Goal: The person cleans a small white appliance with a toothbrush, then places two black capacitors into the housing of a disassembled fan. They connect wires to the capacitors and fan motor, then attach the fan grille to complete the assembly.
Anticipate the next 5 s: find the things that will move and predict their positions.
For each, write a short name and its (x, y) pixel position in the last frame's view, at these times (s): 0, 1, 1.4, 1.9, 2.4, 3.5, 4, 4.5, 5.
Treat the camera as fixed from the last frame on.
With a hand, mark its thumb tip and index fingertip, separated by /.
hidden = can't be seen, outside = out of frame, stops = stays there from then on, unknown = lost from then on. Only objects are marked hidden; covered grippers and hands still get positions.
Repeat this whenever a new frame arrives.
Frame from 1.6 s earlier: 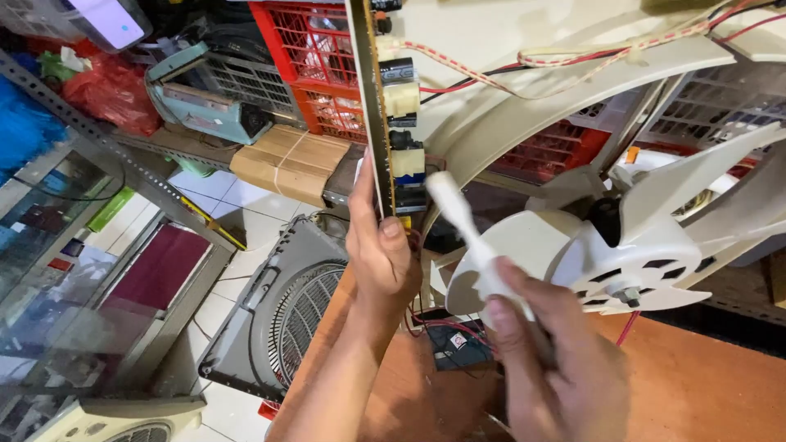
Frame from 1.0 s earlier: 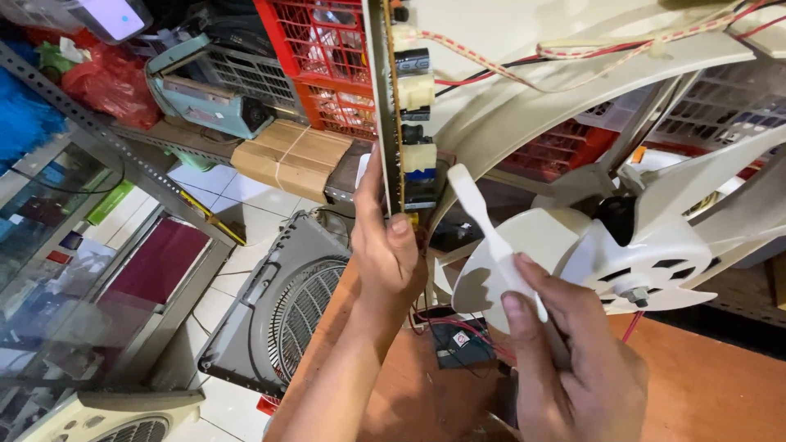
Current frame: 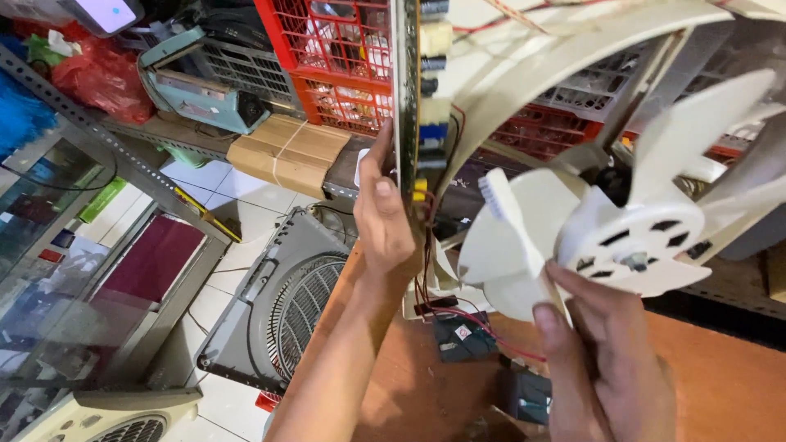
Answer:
white toothbrush: (536, 260) (464, 398) (420, 384) (433, 381) outside (576, 431) (576, 437) (580, 401) (607, 434)
disassembled white box fan: (632, 239) (629, 232) (629, 232) (629, 232) (629, 232) (620, 238) (569, 227) (520, 227) (528, 251)
black battery block: (464, 335) (464, 335) (464, 335) (464, 335) (464, 335) (464, 335) (465, 339) (465, 342) (464, 355)
black battery block: (528, 395) (528, 395) (528, 395) (528, 395) (528, 395) (545, 402) (548, 403) (544, 372) (540, 375)
left hand: (381, 182)/(385, 129) (401, 313)/(398, 289) (397, 309)/(401, 284) (397, 310)/(400, 283) (401, 315)/(398, 288) (408, 258)/(410, 250) (367, 252)/(377, 252) (336, 247)/(348, 260) (402, 365)/(381, 334)
right hand: (546, 311)/(553, 276) (475, 441)/(479, 403) (417, 416)/(425, 389) (436, 407)/(434, 391) outside (497, 400)/(559, 421) (499, 400)/(561, 430) (498, 378)/(562, 399) outside

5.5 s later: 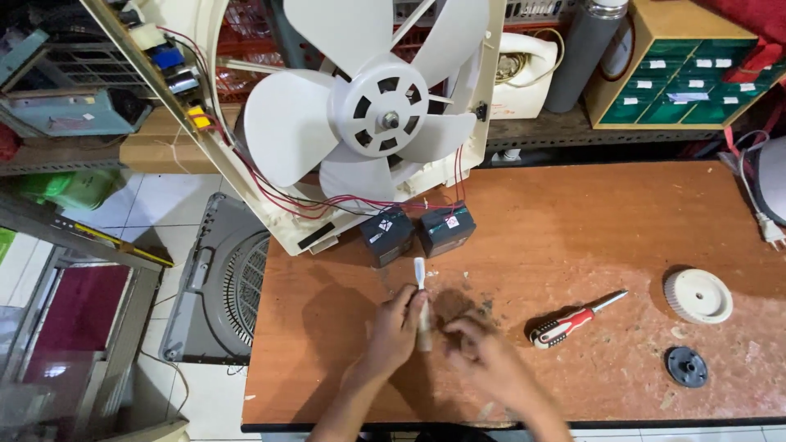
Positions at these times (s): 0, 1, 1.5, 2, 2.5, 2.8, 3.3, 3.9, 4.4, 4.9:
white toothbrush: (422, 304) (368, 303) (335, 305) (263, 338) (281, 309) (294, 306) (293, 308) (295, 303) (300, 292) (292, 297)
white hand mixer with cord: (522, 79) (522, 79) (522, 79) (522, 79) (513, 74) (514, 70) (515, 83) (509, 104) (554, 166) (539, 286)
left hand: (423, 297)/(427, 303) (364, 303)/(369, 293) (323, 309)/(330, 297) (261, 337)/(260, 331) (286, 302)/(283, 299) (298, 296)/(296, 293) (297, 297)/(294, 302) (301, 293)/(299, 292) (305, 289)/(303, 284) (296, 294)/(303, 301)
right hand: (447, 355)/(441, 342) (394, 342)/(390, 298) outside/(320, 404) (474, 283)/(480, 256) (507, 83)/(537, 36) (492, 68)/(512, 40) (492, 99)/(508, 38) (492, 87)/(516, 51) (572, 161)/(618, 153) (580, 294)/(615, 254)

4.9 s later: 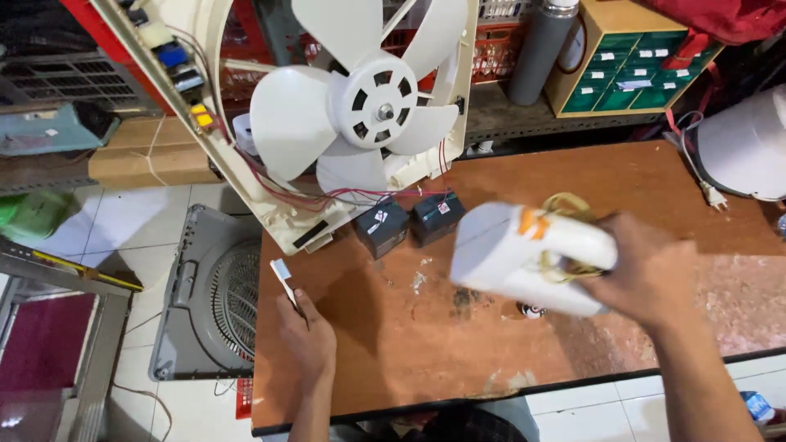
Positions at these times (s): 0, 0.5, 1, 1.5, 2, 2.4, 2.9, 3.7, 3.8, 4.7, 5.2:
white toothbrush: (292, 298) (288, 302) (368, 338) (543, 323) (530, 295) (506, 260) (412, 347) (453, 361) (445, 368) (458, 332) (481, 310)
white hand mixer with cord: (531, 260) (440, 304) (447, 310) (452, 307) (448, 309) (439, 289) (436, 280) (435, 280) (436, 280) (437, 280) (437, 291)
left hand: (297, 295)/(303, 302) (290, 296)/(306, 301) (384, 341)/(395, 334) (421, 322)/(409, 283) (421, 298)/(396, 279) (390, 255)/(383, 243) (377, 250)/(386, 246) (375, 252)/(382, 249) (375, 253)/(382, 250) (368, 251)/(379, 242) (376, 271)/(382, 269)
right hand: (567, 263)/(594, 224) (454, 302)/(467, 275) (461, 389)/(464, 321) (531, 341)/(524, 344) (487, 284)/(509, 286) (487, 264)/(505, 274) (431, 368)/(416, 337) (463, 377)/(450, 364) (451, 381)/(439, 361) (466, 354)/(460, 334) (492, 338)/(479, 323)

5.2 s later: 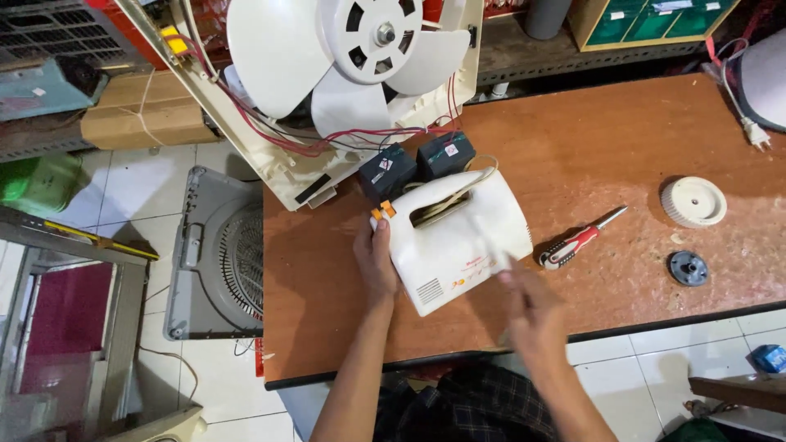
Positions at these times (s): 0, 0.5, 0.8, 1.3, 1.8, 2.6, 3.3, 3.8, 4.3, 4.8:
white toothbrush: (501, 260) (551, 284) (545, 260) (504, 261) (462, 340) (497, 214) (554, 203) (494, 251) (497, 250) (552, 268)
white hand mixer with cord: (454, 239) (439, 264) (438, 266) (436, 258) (406, 271) (405, 257) (412, 263) (415, 264) (420, 264) (414, 251)
left hand: (387, 221)/(394, 220) (382, 261)/(384, 236) (406, 288)/(386, 244) (384, 247)/(389, 216) (419, 248)/(368, 227) (406, 273)/(378, 237) (391, 258)/(385, 244) (394, 253)/(390, 235) (380, 215)/(379, 220) (393, 217)/(407, 223)
right hand: (514, 288)/(499, 274) (550, 291)/(542, 293) (538, 274)/(534, 262) (497, 281)/(494, 248) (443, 336)/(445, 323) (465, 245)/(485, 210) (509, 242)/(548, 228) (495, 262)/(506, 268) (496, 258)/(497, 267) (560, 285)/(567, 293)

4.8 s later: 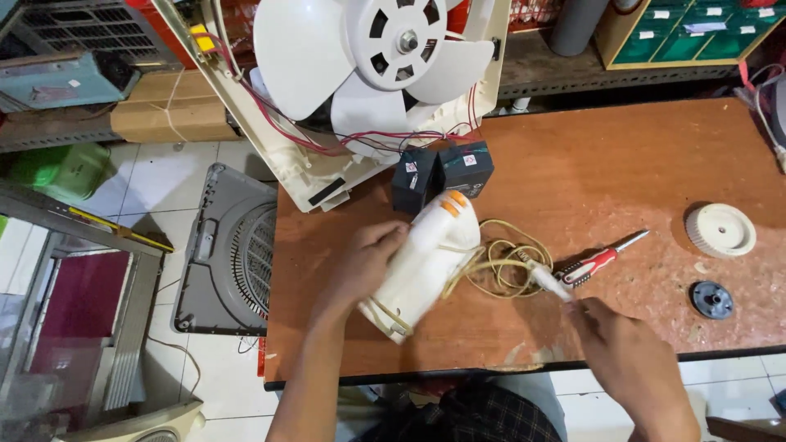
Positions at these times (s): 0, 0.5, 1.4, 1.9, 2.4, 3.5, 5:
white toothbrush: (564, 293) (471, 265) (472, 265) (472, 265) (411, 323) (530, 213) (507, 266)
white hand mixer with cord: (421, 264) (424, 263) (423, 263) (420, 263) (423, 264) (431, 246) (413, 269)
left hand: (403, 228)/(417, 235) (390, 316)/(384, 263) (354, 297)/(369, 276) (379, 312)/(366, 271) (351, 298)/(357, 282) (442, 271)/(416, 228) (442, 221)/(435, 237)
right hand: (571, 312)/(579, 321) (476, 274)/(471, 239) (446, 330)/(437, 308) (483, 290)/(473, 258) (421, 344)/(416, 307) (535, 229)/(532, 206) (515, 279)/(504, 257)

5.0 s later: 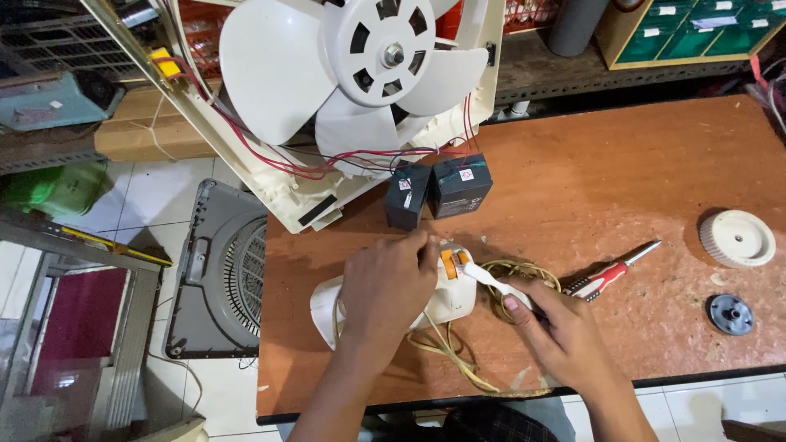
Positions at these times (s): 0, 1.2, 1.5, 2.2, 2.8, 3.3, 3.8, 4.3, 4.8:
white toothbrush: (504, 289) (480, 301) (481, 308) (472, 311) (490, 305) (478, 315) (490, 314) (486, 309) (468, 288)
white hand mixer with cord: (403, 295) (400, 297) (399, 299) (400, 301) (384, 286) (377, 291) (371, 296) (369, 304) (369, 305)
left hand: (432, 243)/(426, 259) (425, 244)/(414, 272) (423, 243)/(412, 272) (408, 253)/(433, 264) (433, 259)/(422, 257) (419, 330)/(432, 312) (410, 343)/(412, 347) (433, 369)/(400, 337) (431, 367)/(397, 335)
right hand: (512, 303)/(499, 278) (484, 327)/(485, 298) (486, 338)/(482, 313) (475, 336)/(478, 298) (465, 339)/(479, 283) (451, 344)/(460, 321) (478, 343)/(472, 324) (505, 311)/(496, 311) (476, 289)/(469, 289)

